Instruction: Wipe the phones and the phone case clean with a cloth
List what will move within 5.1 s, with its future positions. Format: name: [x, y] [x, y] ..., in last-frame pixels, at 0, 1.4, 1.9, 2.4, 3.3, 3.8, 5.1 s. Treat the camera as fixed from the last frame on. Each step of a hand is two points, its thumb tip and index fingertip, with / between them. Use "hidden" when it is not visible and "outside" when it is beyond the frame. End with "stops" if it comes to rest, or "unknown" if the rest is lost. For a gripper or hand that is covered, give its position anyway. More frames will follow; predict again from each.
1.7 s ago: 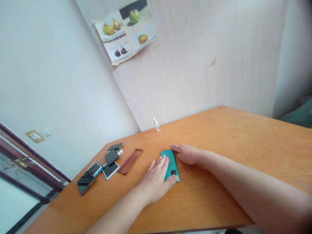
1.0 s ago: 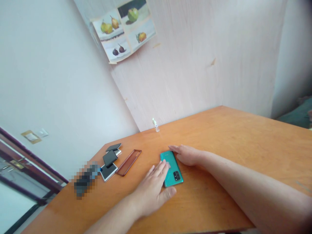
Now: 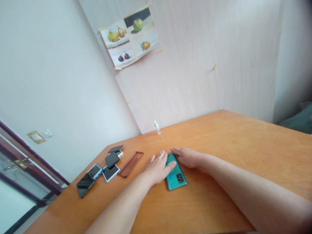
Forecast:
teal smartphone: [175, 172] [171, 171] [172, 171] [172, 169] [172, 162] [172, 161] [171, 164]
small grey cloth: hidden [181, 180] [173, 174] [174, 161] hidden hidden hidden
left hand: [176, 163]/[169, 153] [191, 224]/[186, 182] [168, 159]/[172, 161] [167, 157]/[165, 150] [176, 183]/[171, 156] [175, 183]/[170, 158] [174, 182]/[170, 159]
right hand: [177, 158]/[170, 152] [180, 158]/[170, 151] [179, 151]/[174, 150] [175, 157]/[177, 159] [170, 170]/[166, 175] [169, 180]/[161, 172] [179, 165]/[174, 157]

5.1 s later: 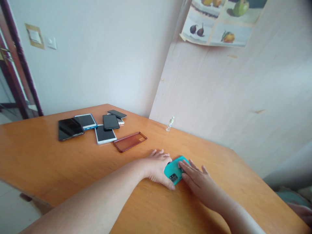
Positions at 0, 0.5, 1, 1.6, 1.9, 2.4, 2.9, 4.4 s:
small grey cloth: hidden hidden [184, 176] [175, 187] [186, 175] [187, 171] [187, 162] [183, 160]
left hand: [175, 191]/[175, 164] [175, 192]/[174, 163] [175, 191]/[174, 164] [174, 191]/[174, 165] [173, 189]/[173, 163] [173, 190]/[174, 162] [173, 190]/[174, 161] [174, 186]/[174, 148]
right hand: [184, 176]/[179, 164] [184, 180]/[176, 168] [187, 177]/[180, 173] [181, 182]/[177, 187] [190, 171]/[185, 173] [189, 168]/[183, 170] [187, 168]/[185, 159] [184, 168]/[181, 159]

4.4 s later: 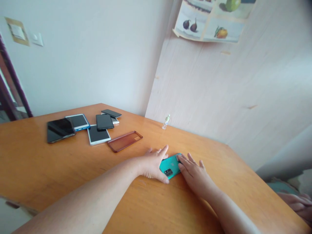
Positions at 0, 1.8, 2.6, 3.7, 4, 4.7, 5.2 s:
small grey cloth: [179, 157] [187, 163] [167, 160] [185, 161] [185, 162] [186, 166] [185, 163]
right hand: [180, 166]/[177, 157] [187, 170]/[182, 161] [172, 173]/[166, 161] [184, 170]/[179, 171] unknown

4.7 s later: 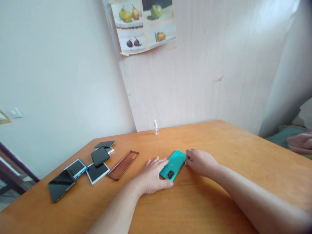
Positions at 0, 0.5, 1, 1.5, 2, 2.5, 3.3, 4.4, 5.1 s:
teal smartphone: [173, 165] [172, 164] [172, 161] [174, 159] [175, 160] [176, 159] [176, 159] [177, 157] [175, 161]
small grey cloth: [186, 161] [184, 159] [186, 150] [189, 146] [186, 148] [185, 144] [191, 146] [169, 164] [181, 156]
left hand: [173, 187]/[170, 162] [173, 183]/[171, 168] [170, 173]/[172, 173] [172, 166]/[175, 165] [172, 169]/[176, 167] [171, 168]/[175, 167] [170, 168]/[175, 168] [169, 168]/[171, 172] [170, 166]/[170, 172]
right hand: [186, 162]/[187, 163] [185, 158]/[184, 158] [182, 149]/[182, 150] [183, 144]/[184, 146] [185, 142]/[183, 144] [187, 140]/[188, 142] [186, 145]/[188, 149] [176, 161]/[169, 159] [179, 154]/[177, 151]

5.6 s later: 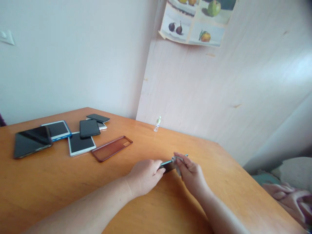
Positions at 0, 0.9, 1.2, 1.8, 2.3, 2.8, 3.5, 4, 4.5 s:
teal smartphone: [170, 166] [177, 167] [172, 165] [176, 165] [176, 165] [174, 165] stops
small grey cloth: [177, 166] [168, 172] [181, 164] [168, 172] [167, 174] [172, 171] [191, 158] [188, 156] [185, 158]
right hand: [177, 160]/[174, 156] [172, 165]/[167, 159] [181, 158]/[178, 154] [171, 165]/[167, 160] [170, 166]/[166, 161] [175, 163]/[170, 159] [191, 154]/[192, 160] [186, 156]/[185, 157] [184, 156]/[184, 158]

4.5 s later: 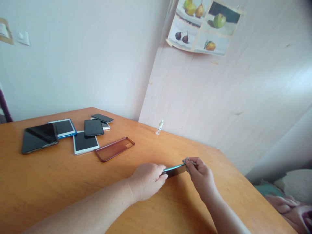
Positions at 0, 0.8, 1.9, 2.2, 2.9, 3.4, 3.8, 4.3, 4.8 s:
teal smartphone: [175, 170] [175, 172] [176, 171] [175, 172] [170, 167] [165, 167] [168, 166] stops
small grey cloth: [187, 162] [190, 165] [191, 167] [175, 175] [183, 174] [183, 172] [167, 173] [162, 173] [184, 170]
left hand: [166, 176]/[162, 180] [167, 176]/[162, 181] [167, 175]/[162, 180] [166, 174]/[162, 179] [163, 169]/[162, 173] [159, 166]/[157, 157] [161, 185]/[161, 156] [161, 182]/[163, 158] [160, 179]/[164, 165]
right hand: [186, 161]/[186, 163] [187, 160]/[188, 163] [190, 159]/[188, 164] [175, 168]/[171, 170] [185, 169]/[185, 173] [183, 166]/[183, 171] [171, 175]/[167, 176] [169, 177]/[163, 176] [184, 164]/[183, 168]

